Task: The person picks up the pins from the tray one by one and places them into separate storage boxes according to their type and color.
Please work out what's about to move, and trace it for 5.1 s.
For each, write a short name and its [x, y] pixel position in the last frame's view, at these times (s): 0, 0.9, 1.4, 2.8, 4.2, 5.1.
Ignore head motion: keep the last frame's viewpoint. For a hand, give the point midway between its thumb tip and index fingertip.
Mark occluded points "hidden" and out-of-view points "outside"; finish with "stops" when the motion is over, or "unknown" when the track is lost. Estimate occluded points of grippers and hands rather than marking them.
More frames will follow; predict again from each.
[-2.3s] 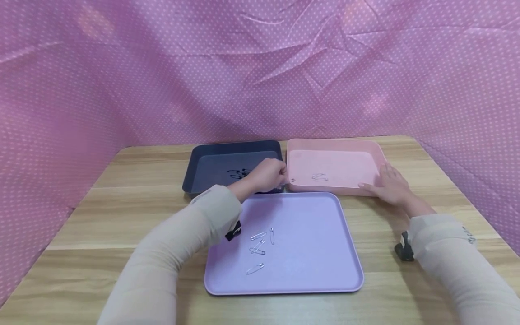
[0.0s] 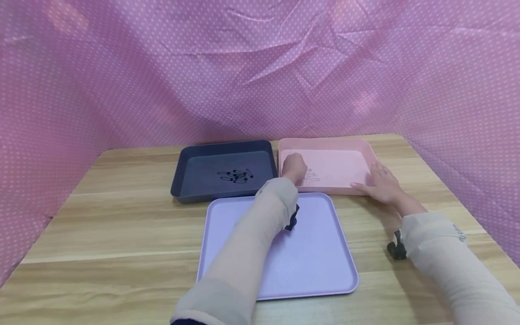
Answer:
silver safety pin: [251, 240] [251, 240] [251, 240] [251, 238] [309, 173] [325, 176]
left hand: [299, 167] [286, 177] [272, 199] [240, 238] [299, 175] [318, 175]

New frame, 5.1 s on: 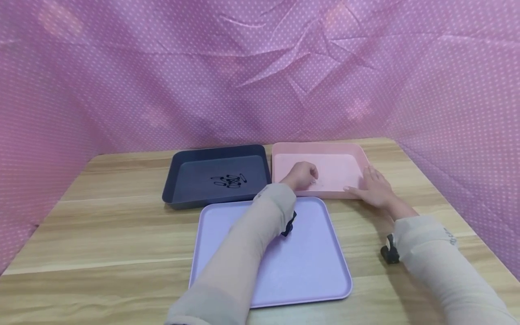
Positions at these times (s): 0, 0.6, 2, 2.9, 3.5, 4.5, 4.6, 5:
silver safety pin: [257, 245] [257, 245] [257, 245] [257, 245] [259, 248] [289, 194] [294, 190] [306, 180]
left hand: [310, 180] [310, 178] [280, 185] [259, 229] [254, 245] [285, 195] [289, 191] [300, 177]

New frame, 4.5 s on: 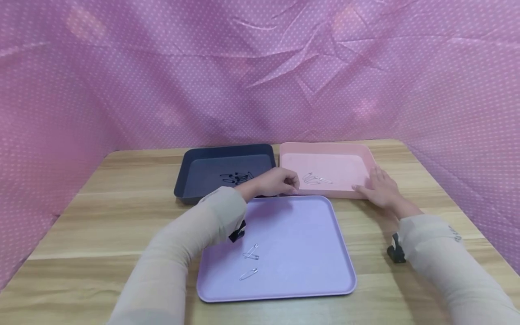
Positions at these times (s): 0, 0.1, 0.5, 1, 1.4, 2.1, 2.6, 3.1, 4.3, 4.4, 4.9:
silver safety pin: [297, 190] [302, 187] [313, 177] [319, 175] [321, 175] [322, 176] hidden hidden hidden hidden hidden
left hand: [293, 191] [297, 187] [307, 175] [317, 170] [316, 172] [315, 175] [318, 173] [306, 180] [261, 227] [257, 232] [249, 249]

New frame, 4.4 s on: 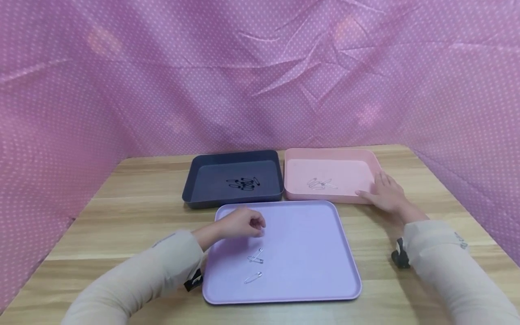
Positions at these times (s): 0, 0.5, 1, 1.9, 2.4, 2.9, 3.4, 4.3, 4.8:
silver safety pin: [257, 255] [256, 253] [258, 249] [264, 213] [285, 190] [305, 176] [314, 176] [317, 178] [317, 179]
left hand: [260, 231] [252, 248] [252, 249] [261, 214] [280, 192] [298, 177] [306, 174] [310, 175] [311, 175]

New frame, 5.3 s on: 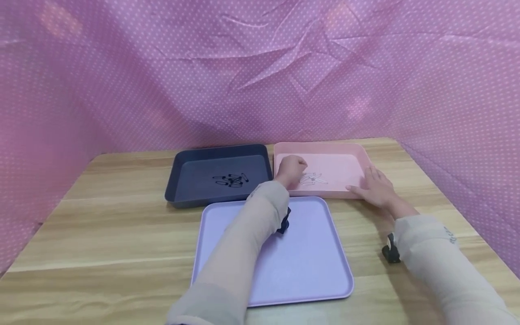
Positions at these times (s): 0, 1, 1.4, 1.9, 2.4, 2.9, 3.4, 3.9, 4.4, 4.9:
silver safety pin: [248, 265] [248, 265] [248, 265] [248, 265] [248, 265] [248, 265] [246, 264] [247, 268] [254, 239] [265, 221]
left hand: [302, 166] [294, 178] [278, 187] [262, 205] [252, 237] [244, 256] [242, 264] [240, 265] [246, 239] [258, 218]

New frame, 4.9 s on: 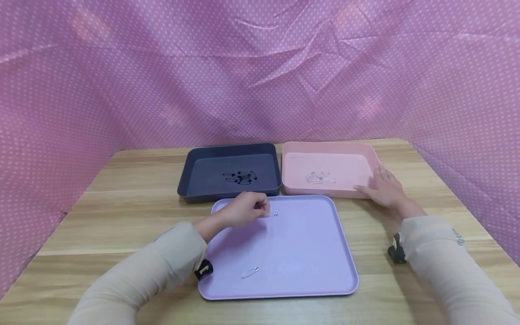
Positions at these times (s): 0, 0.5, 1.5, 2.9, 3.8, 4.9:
silver safety pin: [271, 216] [282, 197] [307, 175] [310, 173] [309, 173] hidden
left hand: [265, 214] [277, 197] [299, 173] [303, 170] [301, 170] [297, 172]

